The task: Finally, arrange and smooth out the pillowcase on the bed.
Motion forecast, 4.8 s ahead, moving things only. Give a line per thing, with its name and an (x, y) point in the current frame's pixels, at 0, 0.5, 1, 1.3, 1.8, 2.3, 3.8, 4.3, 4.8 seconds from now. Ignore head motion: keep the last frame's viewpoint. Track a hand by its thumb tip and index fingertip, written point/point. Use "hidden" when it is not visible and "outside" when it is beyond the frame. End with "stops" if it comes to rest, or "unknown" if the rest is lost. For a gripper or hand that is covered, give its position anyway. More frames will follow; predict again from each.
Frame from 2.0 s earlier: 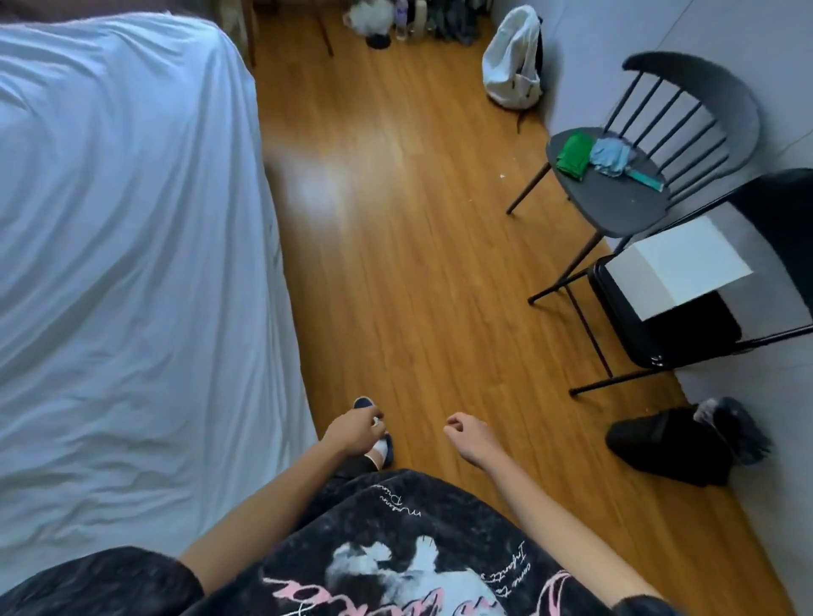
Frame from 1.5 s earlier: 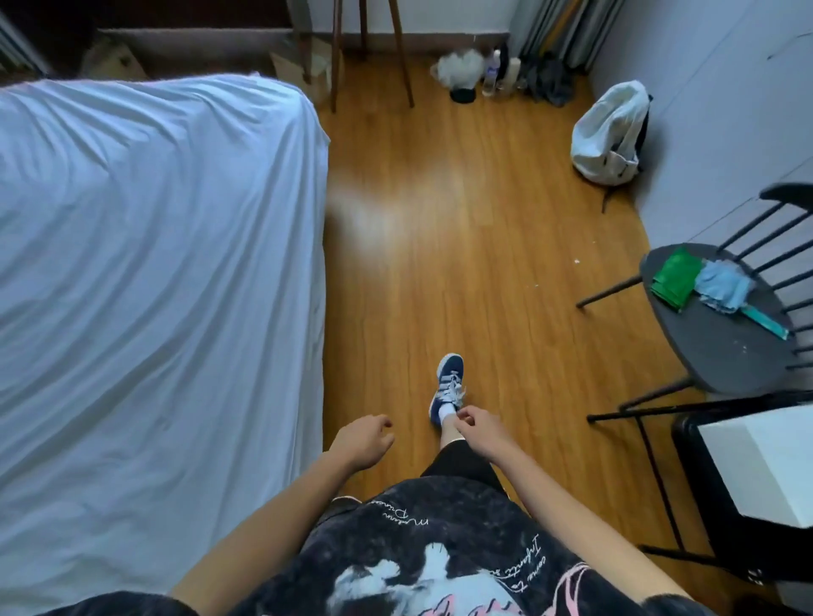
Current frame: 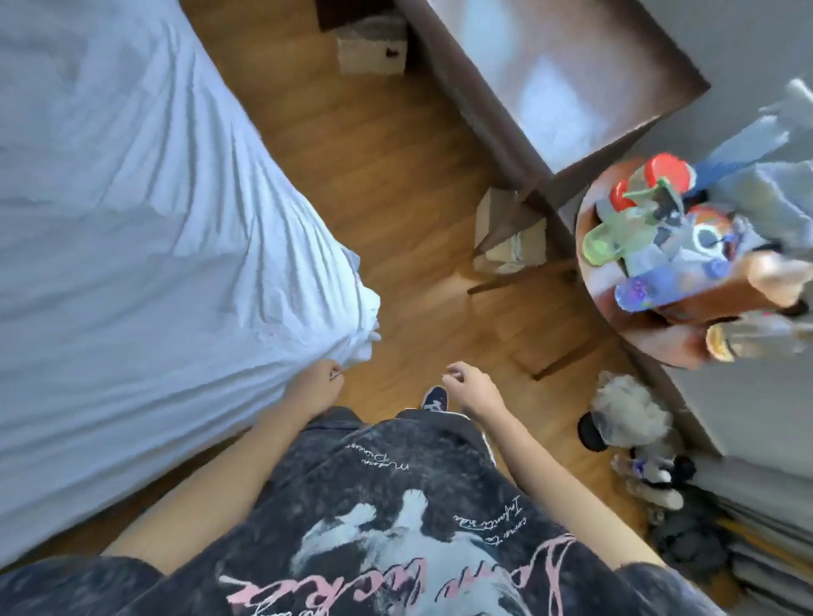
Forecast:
white bed sheet: (127, 254) (127, 254) (127, 254) (127, 254) (212, 298) (230, 315) (250, 316) (263, 319) (260, 324)
left hand: (340, 374)/(340, 370) (314, 308)/(309, 310) (305, 293)/(306, 303) (308, 284)/(305, 304) (310, 337)/(327, 355) (299, 322)/(309, 336) (369, 297)/(365, 295) (355, 289)/(351, 299) (335, 276)/(345, 308)
right hand: (448, 378)/(446, 372) (378, 244)/(375, 244) (301, 199)/(302, 207) (252, 209)/(236, 222) (287, 304)/(275, 316) (285, 306)/(273, 318) (343, 303)/(326, 310) (347, 303)/(322, 311) (338, 304)/(313, 310)

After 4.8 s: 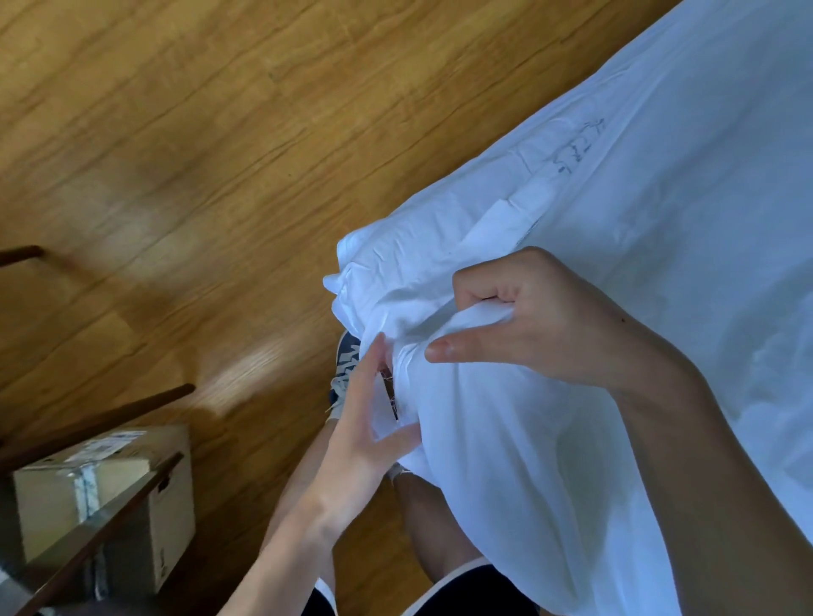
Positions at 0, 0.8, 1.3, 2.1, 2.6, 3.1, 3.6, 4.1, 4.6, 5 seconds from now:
white bed sheet: (661, 254) (663, 310) (746, 390) outside outside outside outside outside outside outside
left hand: (432, 422)/(396, 335) (339, 312)/(338, 265) (543, 297)/(560, 256) (697, 484)/(693, 463) outside/(784, 545) (655, 363)/(651, 306) (624, 340)/(619, 290) outside (801, 603)/outside (771, 614)/(748, 615)
right hand: (421, 349)/(496, 319) (413, 319)/(427, 273) (579, 421)/(588, 382) (724, 565)/(747, 542) outside (758, 539)/(747, 497) (727, 516)/(718, 514) outside/(779, 601) (797, 592)/(798, 608) (775, 608)/(764, 609)

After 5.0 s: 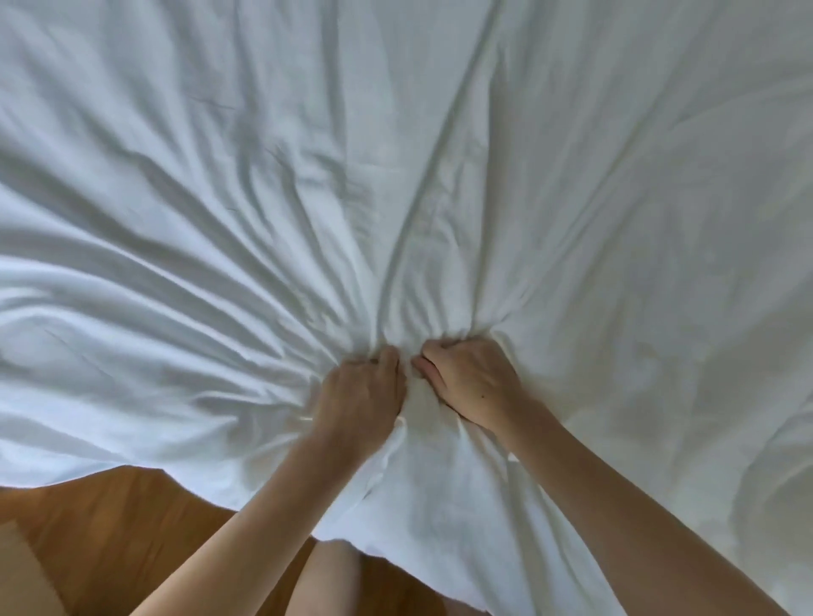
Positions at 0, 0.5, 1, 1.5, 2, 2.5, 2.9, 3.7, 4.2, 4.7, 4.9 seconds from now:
white bed sheet: (426, 254) (522, 278) (637, 335) (601, 312) (663, 320) (701, 351) (773, 403) outside outside outside outside
left hand: (395, 364)/(381, 379) (556, 363)/(502, 322) (587, 324)/(607, 327) (674, 422)/(645, 364) (649, 385)/(651, 391) (693, 418)/(666, 402) outside outside outside outside outside
right hand: (419, 359)/(438, 369) (582, 380)/(605, 344) (702, 379)/(699, 351) (667, 392)/(739, 358) (741, 367)/(733, 396) (734, 409)/(725, 403) outside outside outside outside outside

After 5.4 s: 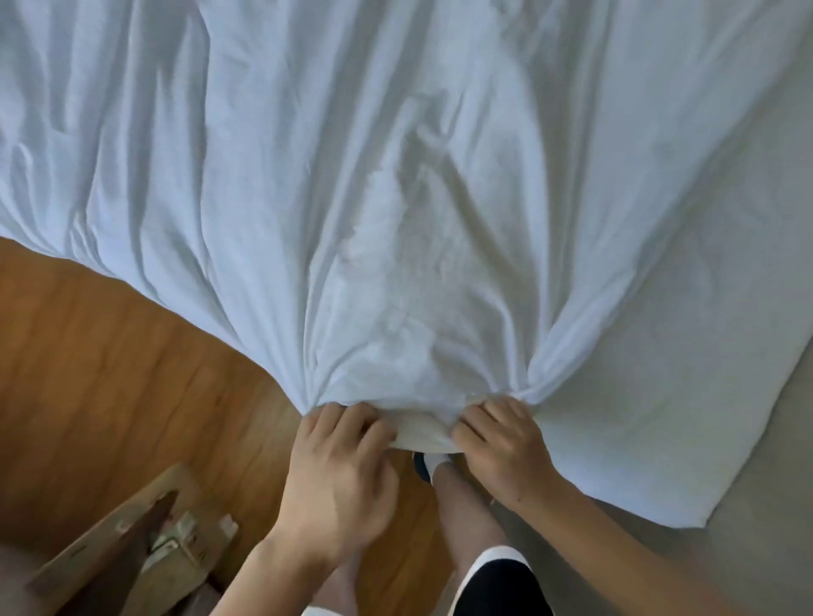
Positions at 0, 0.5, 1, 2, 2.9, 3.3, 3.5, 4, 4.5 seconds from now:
white bed sheet: (381, 165) (389, 158) (401, 151) (478, 160) (557, 173) (619, 202) (615, 201) (546, 219) (550, 236)
left hand: (375, 454)/(387, 437) (444, 262)/(414, 262) (424, 305)/(427, 273) (525, 256)/(515, 242) (679, 388)/(645, 359) (619, 420)/(668, 336) (666, 389)/(631, 298) (655, 450)/(624, 377) (616, 412)/(562, 335)
right hand: (475, 407)/(463, 430) (503, 365)/(496, 349) (511, 381)/(535, 350) (562, 426)/(557, 440) (579, 451)/(585, 458) (695, 425)/(743, 357) (664, 411)/(668, 420) (645, 542)/(638, 516) (674, 303)/(708, 312)

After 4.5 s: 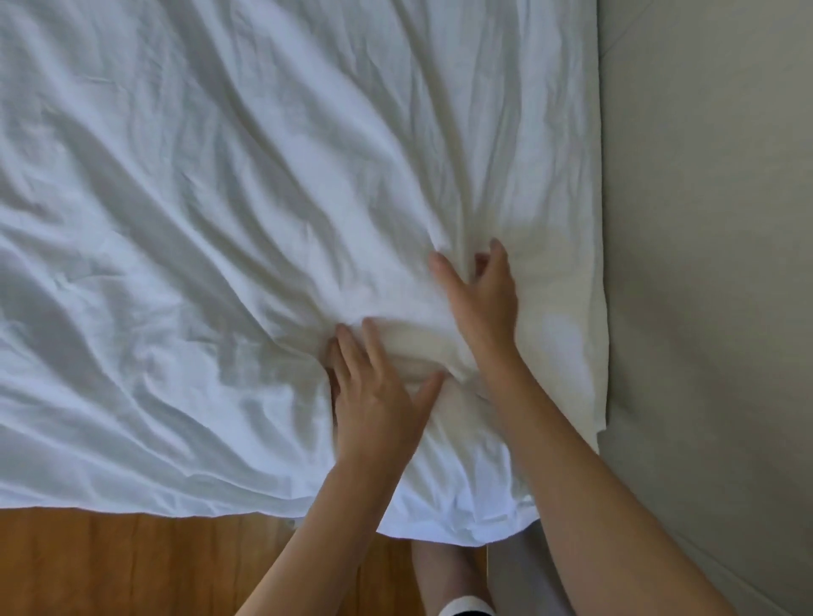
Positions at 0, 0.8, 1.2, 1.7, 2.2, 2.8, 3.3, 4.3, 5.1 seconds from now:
white bed sheet: (292, 248) (255, 219) (281, 104) (298, 20) (274, 34) (243, 122) outside (122, 170) (147, 213)
left hand: (440, 373)/(366, 327) (462, 368)/(460, 353) (403, 145)/(389, 116) (398, 2)/(376, 29) (471, 63)/(454, 34) (82, 112)/(52, 72) outside (177, 274)/(174, 284) (296, 337)/(291, 348)
right hand: (432, 252)/(488, 240) (470, 255)/(469, 225) (474, 106)/(488, 86) outside outside (379, 53)/(396, 19) (203, 55)/(257, 36) (213, 223)/(238, 174) (324, 340)/(363, 360)

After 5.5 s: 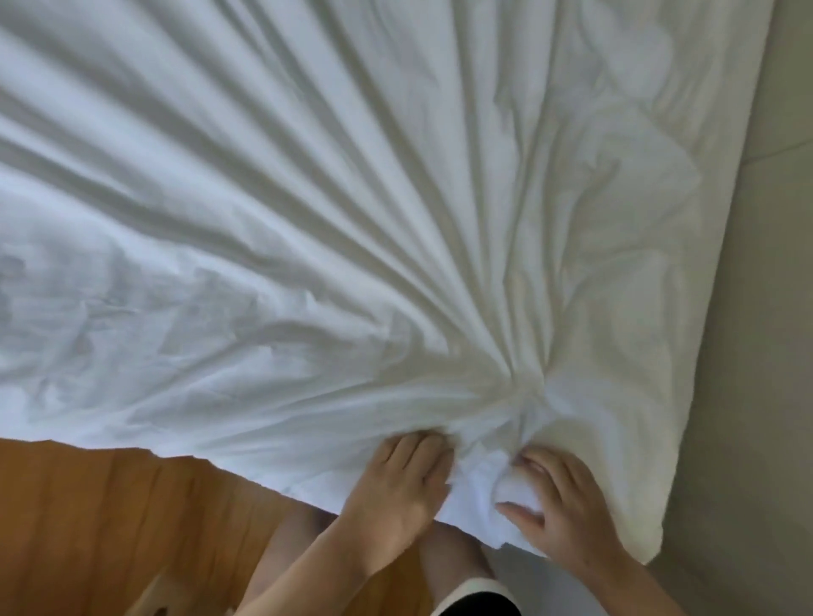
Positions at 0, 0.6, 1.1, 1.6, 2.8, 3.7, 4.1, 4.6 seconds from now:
white bed sheet: (375, 235) (414, 275) (440, 298) (478, 296) (484, 284) (413, 256) (439, 237) (498, 80)
left hand: (442, 485)/(440, 463) (528, 561)/(526, 562) (548, 543)/(561, 517) (600, 570)/(592, 575) (480, 296)/(453, 256) (516, 378)/(498, 373) (408, 208)/(376, 164) (573, 216)/(578, 183)
right hand: (500, 486)/(517, 457) (555, 510)/(566, 496) (626, 545)/(624, 567) (666, 519)/(665, 500) (687, 276)/(736, 267) (650, 302)/(661, 293) (493, 230)/(524, 196) (651, 181)/(680, 166)

